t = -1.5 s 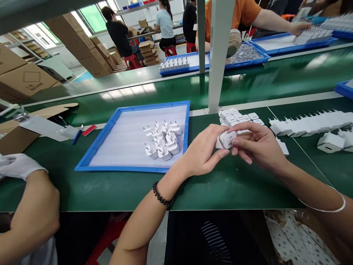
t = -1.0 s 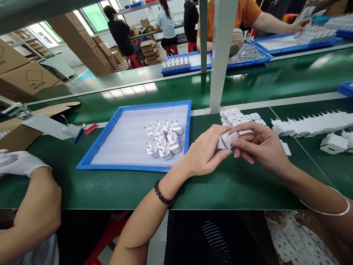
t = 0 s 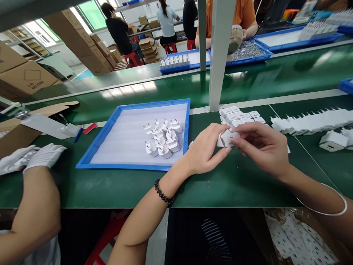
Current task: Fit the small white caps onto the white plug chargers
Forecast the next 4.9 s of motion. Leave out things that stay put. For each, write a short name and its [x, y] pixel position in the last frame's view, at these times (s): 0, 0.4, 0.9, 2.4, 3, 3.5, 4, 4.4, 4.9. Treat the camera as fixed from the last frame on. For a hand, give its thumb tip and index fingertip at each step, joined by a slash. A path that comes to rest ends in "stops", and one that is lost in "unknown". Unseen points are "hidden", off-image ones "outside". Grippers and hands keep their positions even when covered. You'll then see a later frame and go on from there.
white plug charger: [224, 139] [225, 140] [226, 141] [228, 144] [227, 144] [225, 144] [225, 144] [221, 144] [219, 147]
small white cap: [229, 137] [230, 138] [230, 140] [231, 143] [229, 144] [228, 143] [227, 144] [222, 143] [219, 147]
left hand: [232, 150]/[233, 130] [234, 153]/[237, 131] [235, 154]/[237, 133] [235, 158]/[237, 137] [236, 159]/[237, 138] [232, 156]/[236, 140] [233, 155]/[235, 141] [233, 150]/[227, 144] [232, 150]/[229, 150]
right hand: [233, 141]/[234, 136] [230, 141]/[231, 134] [231, 140]/[234, 135] [228, 145]/[237, 131] [226, 145]/[238, 136] [223, 146]/[238, 139] [224, 146]/[237, 142] [227, 148]/[227, 136] [243, 126]/[233, 128]

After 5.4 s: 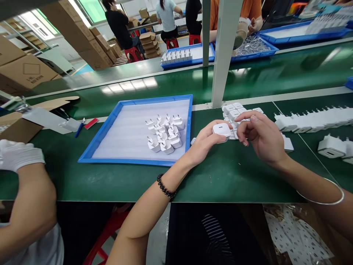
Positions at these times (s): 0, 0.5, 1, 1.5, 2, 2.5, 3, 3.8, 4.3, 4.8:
white plug charger: [221, 130] [216, 132] [193, 117] [174, 105] [176, 106] stops
white plug charger: [287, 144] [287, 144] [272, 151] [256, 169] [255, 169] [229, 143] [235, 126] [230, 129] [222, 138] [229, 128]
small white cap: [221, 129] [216, 130] [193, 114] hidden hidden hidden hidden hidden hidden hidden
left hand: [228, 138]/[230, 129] [215, 122]/[223, 131] [197, 114]/[200, 119] [181, 110]/[170, 100] [174, 113]/[176, 114] [202, 130]/[204, 127] [203, 137]/[204, 132] [204, 140]/[205, 133] [218, 130]/[224, 125] [239, 143]/[238, 126]
right hand: [249, 115]/[238, 122] [247, 112]/[250, 121] [261, 147]/[273, 146] [249, 171]/[248, 162] [244, 168]/[247, 162] [229, 139]/[224, 133] [236, 125]/[228, 121] [230, 126]/[226, 124] [221, 146]/[217, 136] [228, 135]/[225, 122]

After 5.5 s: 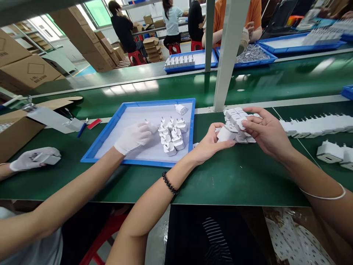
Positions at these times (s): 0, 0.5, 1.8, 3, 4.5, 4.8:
white plug charger: [226, 135] [226, 134] [227, 139] [227, 141] [228, 145] [225, 141]
small white cap: [234, 127] [239, 129] [233, 137] [233, 141] [232, 146] [227, 141]
strip of white caps: [239, 120] [243, 127] [247, 136] hidden hidden [242, 120]
left hand: [238, 142]/[228, 128] [240, 143]/[233, 130] [242, 150]/[237, 134] [244, 155]/[237, 140] [243, 161]/[236, 143] [236, 151]/[231, 137]
right hand: [240, 122]/[243, 114] [243, 129]/[242, 125] [237, 137]/[232, 132] [236, 141]/[235, 126] [233, 147]/[230, 132] [230, 156]/[225, 136]

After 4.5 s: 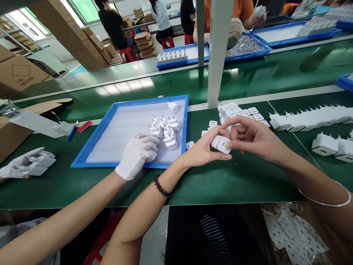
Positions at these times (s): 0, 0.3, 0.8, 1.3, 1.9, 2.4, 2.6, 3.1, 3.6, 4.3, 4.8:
white plug charger: [220, 144] [217, 140] [220, 140] [219, 142] [221, 144] [217, 150] [216, 150] [220, 146] [221, 142] [169, 133] [145, 128]
small white cap: [224, 145] [218, 140] [221, 140] [220, 143] [223, 146] [217, 153] [216, 153] [221, 147] [226, 141] hidden hidden
left hand: [235, 160]/[229, 142] [228, 150]/[223, 135] [236, 153]/[224, 138] [225, 139]/[219, 139] [223, 151]/[217, 140] [230, 151]/[213, 145] [230, 150]/[215, 145] [229, 159]/[226, 144] [230, 155]/[230, 138] [147, 133]/[147, 126] [168, 113]/[173, 108]
right hand: [225, 146]/[222, 130] [222, 155]/[216, 135] [224, 147]/[216, 136] [220, 149]/[217, 138] [221, 150]/[218, 142] [220, 152]/[215, 149] [218, 152]/[215, 150] [219, 153]/[217, 145] [221, 151]/[218, 136] [238, 122]/[231, 117] [232, 121]/[237, 111]

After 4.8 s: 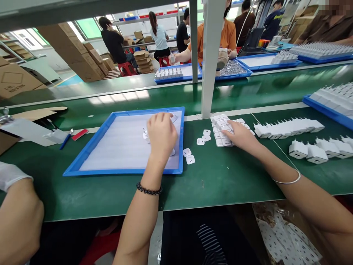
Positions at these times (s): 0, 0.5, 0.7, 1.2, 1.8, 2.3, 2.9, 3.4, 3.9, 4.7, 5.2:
white plug charger: [260, 131] [260, 131] [260, 131] [259, 133] [253, 143] [219, 153] [213, 155] [213, 155] [214, 146] [216, 140] [216, 139]
left hand: [169, 122]/[173, 118] [200, 142]/[199, 141] [201, 146]/[200, 144] [195, 147]/[198, 143] [202, 149]/[202, 147] [201, 150]/[202, 148] [201, 152]/[201, 147] [215, 141]/[210, 134] [224, 153]/[215, 146] [219, 143]/[220, 137] [219, 144]/[223, 134]
right hand: [224, 130]/[228, 122] [251, 116]/[263, 112] [252, 123]/[266, 123] [255, 139]/[262, 134] [255, 146]/[260, 147] [222, 158]/[225, 155] [214, 147]/[214, 145] [214, 140]/[215, 141] [226, 126]/[228, 123] [224, 135]/[223, 129] [222, 138]/[220, 132]

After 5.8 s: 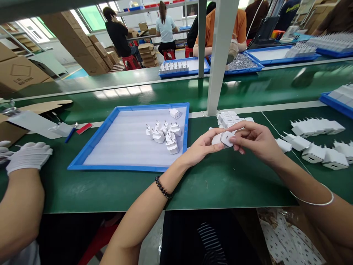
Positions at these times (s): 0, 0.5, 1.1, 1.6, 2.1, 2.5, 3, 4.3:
white plug charger: [222, 140] [222, 142] [224, 143] [225, 144] [225, 144] [224, 143] [224, 143] [213, 147]
small white cap: [227, 138] [228, 141] [230, 143] [231, 145] [230, 144] [230, 143] [230, 143] [217, 148]
left hand: [227, 145]/[230, 135] [229, 149]/[232, 137] [230, 151]/[234, 138] [232, 152]/[236, 140] [231, 152]/[235, 139] [231, 151]/[235, 139] [230, 149]/[235, 139] [228, 156]/[219, 148]
right hand: [228, 139]/[226, 134] [228, 144]/[237, 136] [229, 143]/[237, 138] [230, 148]/[240, 141] [229, 145]/[239, 141] [229, 145]/[239, 141] [228, 145]/[238, 141] [225, 144]/[228, 145]

